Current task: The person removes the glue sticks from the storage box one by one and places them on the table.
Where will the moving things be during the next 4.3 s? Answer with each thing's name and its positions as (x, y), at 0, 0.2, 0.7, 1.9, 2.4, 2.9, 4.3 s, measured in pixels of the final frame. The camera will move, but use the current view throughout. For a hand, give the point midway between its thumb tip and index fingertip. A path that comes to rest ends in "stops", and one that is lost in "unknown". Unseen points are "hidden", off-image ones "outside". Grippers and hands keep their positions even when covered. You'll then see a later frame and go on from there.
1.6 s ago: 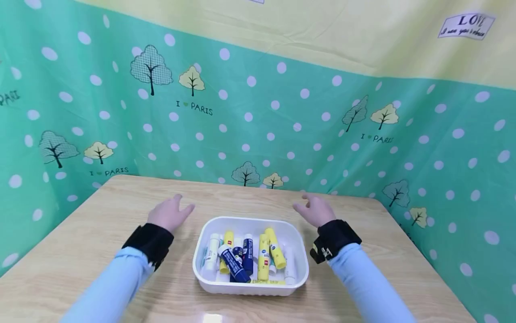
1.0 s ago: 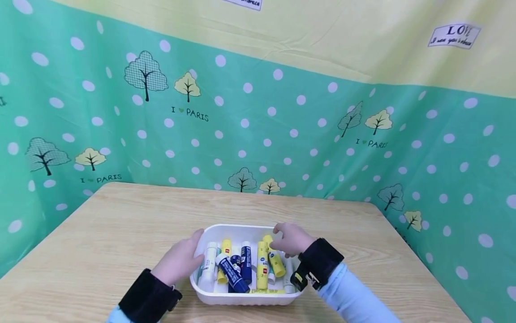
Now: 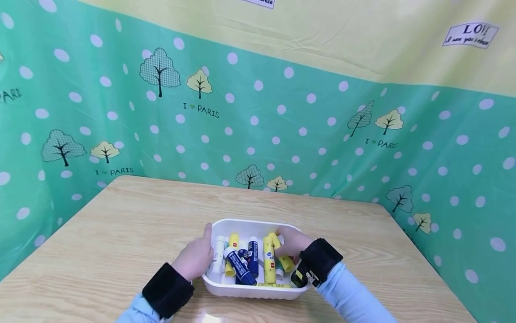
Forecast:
yellow glue stick: (281, 252) (282, 249) (308, 237) (323, 267) (322, 266) (322, 266) (314, 268)
right hand: (271, 247) (274, 242) (303, 227) (317, 261) (318, 260) (317, 260) (293, 228)

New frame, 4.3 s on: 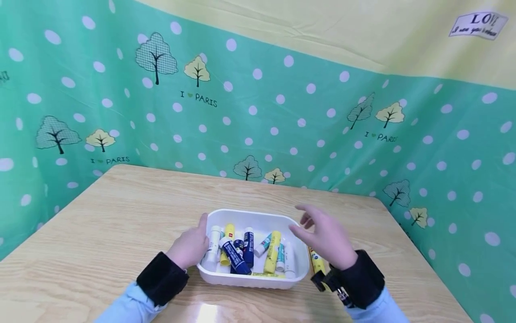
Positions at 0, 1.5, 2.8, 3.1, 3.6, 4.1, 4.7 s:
dark blue glue stick: (235, 256) (235, 253) (239, 250) (252, 235) (305, 233) (331, 242) (330, 249)
right hand: (290, 220) (222, 253) (226, 245) (242, 228) (296, 225) (326, 230) (325, 242)

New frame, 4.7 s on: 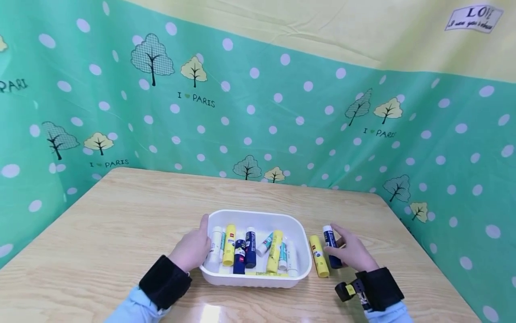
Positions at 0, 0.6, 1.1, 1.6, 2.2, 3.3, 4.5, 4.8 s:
dark blue glue stick: (332, 247) (332, 252) (332, 254) (330, 255) (326, 255) (324, 255) hidden hidden
right hand: (327, 240) (327, 245) (328, 248) (324, 249) (322, 248) (322, 247) (277, 219) (269, 228)

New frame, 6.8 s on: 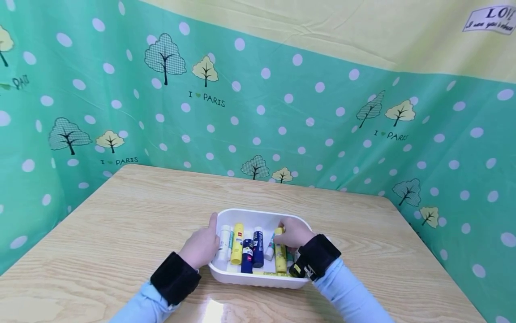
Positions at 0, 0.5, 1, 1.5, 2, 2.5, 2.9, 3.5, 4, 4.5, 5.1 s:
yellow glue stick: (281, 249) (277, 251) (277, 245) (282, 236) (313, 229) (352, 254) (349, 254) (344, 258) (341, 259) (338, 258) (333, 257)
right hand: (274, 240) (271, 242) (264, 236) (268, 225) (305, 217) (345, 240) (343, 243) (336, 245) (334, 246) (330, 246) (329, 246)

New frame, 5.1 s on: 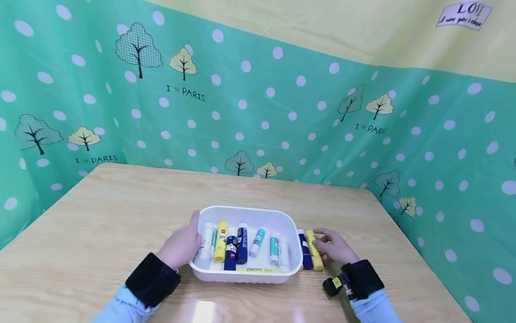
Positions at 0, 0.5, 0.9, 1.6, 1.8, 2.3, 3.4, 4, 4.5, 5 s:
right hand: (312, 239) (312, 238) (315, 236) (320, 234) (320, 235) (309, 217) (232, 230) (234, 239) (233, 239) (232, 223)

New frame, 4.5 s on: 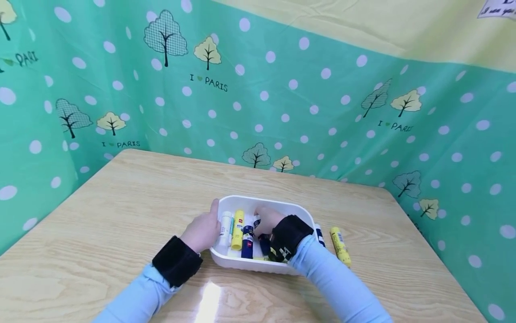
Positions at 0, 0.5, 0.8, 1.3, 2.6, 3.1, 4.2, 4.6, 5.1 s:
dark blue glue stick: (262, 236) (264, 224) (275, 212) (329, 221) (351, 245) (347, 246) (340, 245) stops
right hand: (250, 228) (250, 213) (264, 200) (322, 206) (346, 236) (342, 237) (338, 238) stops

